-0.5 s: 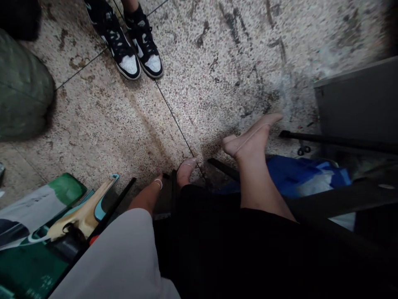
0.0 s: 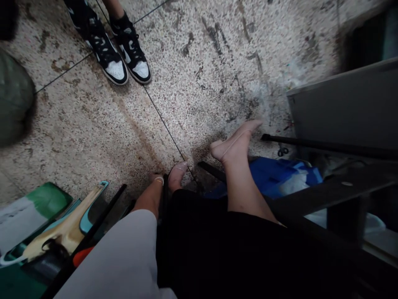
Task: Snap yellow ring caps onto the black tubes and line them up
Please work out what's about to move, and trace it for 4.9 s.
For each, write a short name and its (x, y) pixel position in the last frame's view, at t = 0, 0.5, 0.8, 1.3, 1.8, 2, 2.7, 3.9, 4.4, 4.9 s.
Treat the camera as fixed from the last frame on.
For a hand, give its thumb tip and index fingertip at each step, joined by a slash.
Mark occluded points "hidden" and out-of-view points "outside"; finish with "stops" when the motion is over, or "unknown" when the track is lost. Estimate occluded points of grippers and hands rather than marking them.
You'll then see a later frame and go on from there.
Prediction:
black tube with pink center: hidden (171, 182) outside hidden hidden hidden hidden hidden hidden hidden

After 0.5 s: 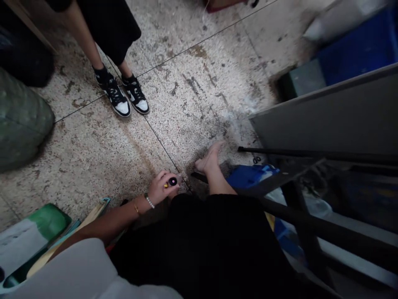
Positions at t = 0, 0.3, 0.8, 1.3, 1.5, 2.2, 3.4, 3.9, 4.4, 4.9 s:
black tube with pink center: (172, 182) (188, 250) outside hidden outside hidden hidden hidden hidden hidden
left hand: (176, 185)/(176, 178) (205, 276)/(192, 242) unknown

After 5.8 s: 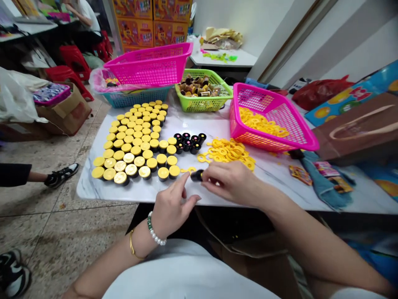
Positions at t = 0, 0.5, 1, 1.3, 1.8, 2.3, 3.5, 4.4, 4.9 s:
black tube with yellow center: (197, 176) (194, 193) (196, 193) (196, 194) (198, 194) (195, 191) (154, 198) (155, 180) (155, 180)
yellow ring cap: (214, 179) (213, 179) (205, 209) (196, 194) (198, 194) (196, 190) (155, 192) (155, 176) (155, 176)
black tube with yellow center: hidden hidden hidden hidden hidden hidden hidden (195, 154) (191, 190)
yellow ring cap: (191, 170) (191, 170) (191, 170) (191, 170) (191, 170) (191, 170) (188, 173) (201, 177) (201, 175)
left hand: (195, 194)/(191, 174) (195, 198)/(193, 191) (195, 200)/(191, 193) (193, 200)/(191, 195) (195, 200)/(191, 198) (192, 190)/(196, 199) (159, 196)/(153, 188) (171, 204)/(171, 201) (189, 195)/(190, 186)
right hand: (201, 181)/(203, 183) (224, 202)/(205, 188) (208, 214)/(202, 209) (194, 188)/(201, 191) (193, 184)/(202, 188) (192, 184)/(199, 188) (190, 174)/(189, 169) (196, 157)/(199, 152) (200, 180)/(201, 171)

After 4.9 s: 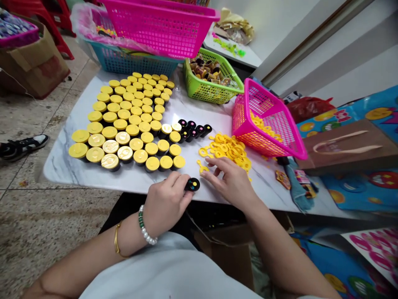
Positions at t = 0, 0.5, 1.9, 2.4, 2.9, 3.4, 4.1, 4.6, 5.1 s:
black tube with yellow center: (192, 184) (194, 186) (194, 187) (195, 186) (193, 186) (187, 189) (165, 175) stops
yellow ring cap: (203, 169) (205, 190) (195, 187) (195, 181) (195, 185) (189, 187) (166, 171) stops
left hand: (189, 189)/(191, 180) (192, 191)/(191, 183) (193, 192)/(187, 188) (195, 187)/(196, 193) (194, 192)/(194, 185) (181, 197)/(182, 190) (204, 203)/(200, 208) (203, 190)/(200, 194) (201, 191)/(200, 196)
right hand: (201, 174)/(202, 164) (202, 188)/(204, 179) (191, 177)/(202, 180) (193, 176)/(202, 181) (199, 179)/(201, 184) (182, 182)/(191, 181) (200, 179)/(206, 164) (231, 164)/(231, 158) (214, 137)/(215, 133)

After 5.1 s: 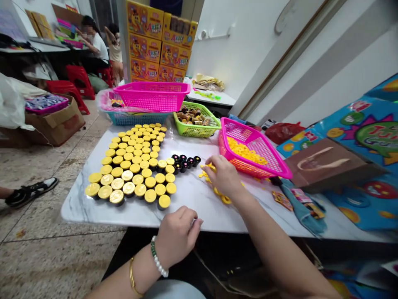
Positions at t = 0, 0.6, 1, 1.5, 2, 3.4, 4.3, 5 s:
black tube with yellow center: (196, 161) (194, 208) (196, 211) (197, 214) (197, 215) (198, 216) (192, 182) (192, 182)
yellow ring cap: hidden (206, 209) (212, 210) (196, 212) (196, 213) (196, 214) (188, 178) (188, 178)
black tube with pink center: hidden (191, 164) (191, 164) (191, 164) (191, 164) (191, 164) (191, 163) (200, 207)
left hand: (198, 219)/(198, 225) (195, 215)/(193, 193) (199, 216)/(197, 207) (200, 218)/(196, 214) (204, 221)/(197, 213) (202, 220)/(196, 215) (196, 219)/(195, 216) (201, 218)/(195, 198)
right hand: (204, 168)/(204, 164) (199, 212)/(192, 196) (211, 208)/(210, 205) (194, 208)/(194, 204) (194, 206)/(201, 209) (192, 211)/(199, 210) (193, 167)/(190, 160) (204, 200)/(203, 193)

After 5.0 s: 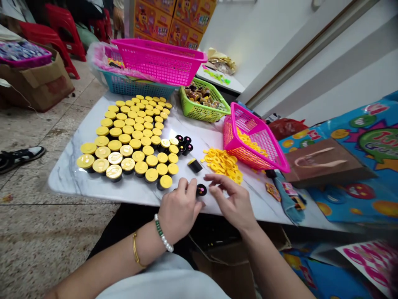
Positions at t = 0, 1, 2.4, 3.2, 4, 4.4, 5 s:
black tube with yellow center: (195, 166) (181, 164) (174, 177) (174, 177) (174, 177) (174, 177) hidden
left hand: (200, 200)/(196, 181) (196, 196)/(196, 191) (191, 195)/(194, 188) (196, 197)/(193, 194) (201, 198)/(198, 192) (198, 197)/(195, 188) (199, 208)/(199, 209)
right hand: (207, 183)/(205, 177) (181, 171)/(181, 165) (228, 157)/(222, 159) (196, 189)/(198, 187) (207, 182)/(205, 188) (194, 188)/(198, 189) (189, 170)/(190, 175)

